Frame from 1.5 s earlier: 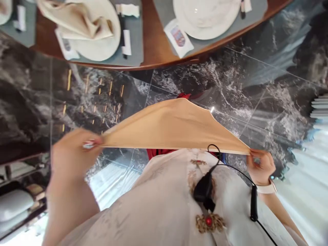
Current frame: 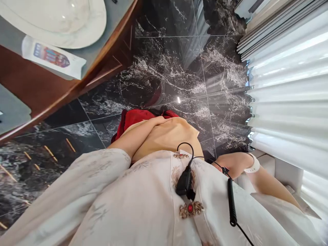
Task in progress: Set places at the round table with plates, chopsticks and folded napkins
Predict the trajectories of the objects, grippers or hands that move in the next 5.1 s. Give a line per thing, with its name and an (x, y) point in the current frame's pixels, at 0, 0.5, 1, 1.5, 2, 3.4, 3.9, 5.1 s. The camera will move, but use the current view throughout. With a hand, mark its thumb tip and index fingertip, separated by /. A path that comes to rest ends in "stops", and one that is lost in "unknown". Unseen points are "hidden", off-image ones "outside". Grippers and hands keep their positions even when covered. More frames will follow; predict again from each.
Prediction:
beige cloth napkin: (172, 137) (183, 104) (174, 109) (111, 26) hidden hidden hidden hidden
left hand: (171, 120)/(165, 123) (183, 98)/(184, 105) (146, 86)/(163, 21) unknown
right hand: (228, 184)/(224, 181) (187, 98)/(177, 83) unknown

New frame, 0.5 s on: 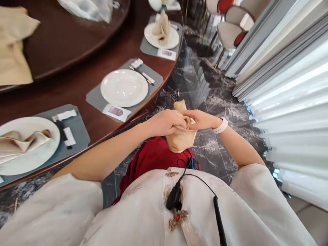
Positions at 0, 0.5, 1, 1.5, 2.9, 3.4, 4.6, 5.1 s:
beige cloth napkin: (181, 131) (169, 127) (152, 104) (167, 26) hidden outside (46, 29) (28, 14)
left hand: (181, 127)/(182, 132) (159, 118)/(167, 99) (121, 42)/(122, 40) (166, 34)/(160, 41) unknown
right hand: (184, 127)/(178, 119) (155, 122)/(161, 118) (153, 88)/(164, 84) outside unknown

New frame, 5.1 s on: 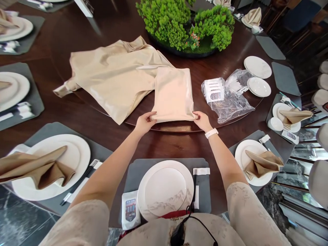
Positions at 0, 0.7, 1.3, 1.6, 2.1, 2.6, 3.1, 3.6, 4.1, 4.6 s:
beige cloth napkin: (174, 95) (173, 100) (173, 97) (172, 97) (173, 99) (175, 100) (176, 111) (175, 107) (174, 107) (175, 116)
left hand: (157, 121)/(157, 114) (154, 128)/(156, 127) (154, 118)/(152, 116) (157, 118)/(151, 112) (159, 120)/(151, 110) (156, 119)/(158, 115) (157, 135)/(158, 133) (161, 121)/(155, 115) (158, 123)/(159, 112) (157, 132)/(160, 130)
right hand: (194, 120)/(192, 113) (194, 127)/(190, 125) (192, 117)/(194, 118) (188, 116)/(193, 113) (193, 117)/(194, 111) (197, 120)/(192, 117) (197, 132)/(195, 132) (194, 120)/(198, 116) (195, 117)/(195, 111) (196, 130)/(191, 129)

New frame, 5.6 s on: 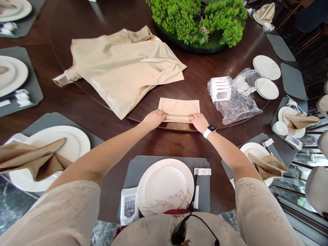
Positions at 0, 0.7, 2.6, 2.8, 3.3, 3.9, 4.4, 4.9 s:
beige cloth napkin: (179, 111) (172, 113) (164, 118) (165, 117) (170, 120) (171, 123) (176, 116) (177, 119)
left hand: (165, 118)/(165, 119) (155, 107)/(157, 99) unknown
right hand: (194, 119)/(192, 120) (193, 118)/(189, 114) (174, 110)/(175, 113) (174, 111)/(175, 112) (177, 113)/(178, 109) (174, 118)/(173, 113) (183, 121)/(179, 117) (182, 128)/(179, 120)

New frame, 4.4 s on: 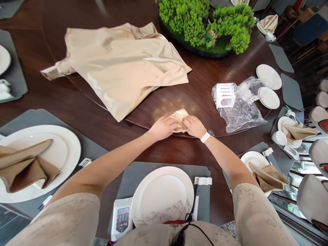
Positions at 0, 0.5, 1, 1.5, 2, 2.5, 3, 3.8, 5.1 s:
beige cloth napkin: (179, 121) (180, 124) (183, 124) (181, 122) (183, 122) (179, 148) (163, 210) (162, 208) (164, 211)
left hand: (173, 127)/(175, 127) (174, 130)/(176, 123) (177, 122)/(175, 121) (177, 119)/(174, 119) (178, 118)/(174, 117) (163, 146)/(162, 140) (149, 198)/(158, 191) (140, 202)/(146, 194) (143, 225)/(151, 202)
right hand: (185, 127)/(181, 122) (184, 134)/(181, 125) (188, 117)/(188, 122) (186, 129)/(182, 127) (186, 131)/(181, 127) (188, 155)/(189, 150) (173, 220)/(176, 212) (179, 207)/(179, 206) (177, 211)/(180, 207)

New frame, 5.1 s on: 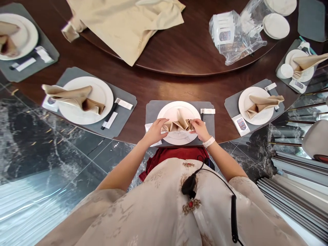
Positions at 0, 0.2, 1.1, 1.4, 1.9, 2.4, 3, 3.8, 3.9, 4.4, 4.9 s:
left hand: (167, 132)/(169, 120) (162, 128)/(165, 123) (161, 128)/(159, 128) (159, 127)/(160, 126) (161, 129)/(161, 128) (163, 130)/(160, 128) (164, 128)/(166, 127) (161, 128)/(160, 129) (161, 128)/(159, 130) (162, 127)/(161, 127) (161, 126)/(162, 124)

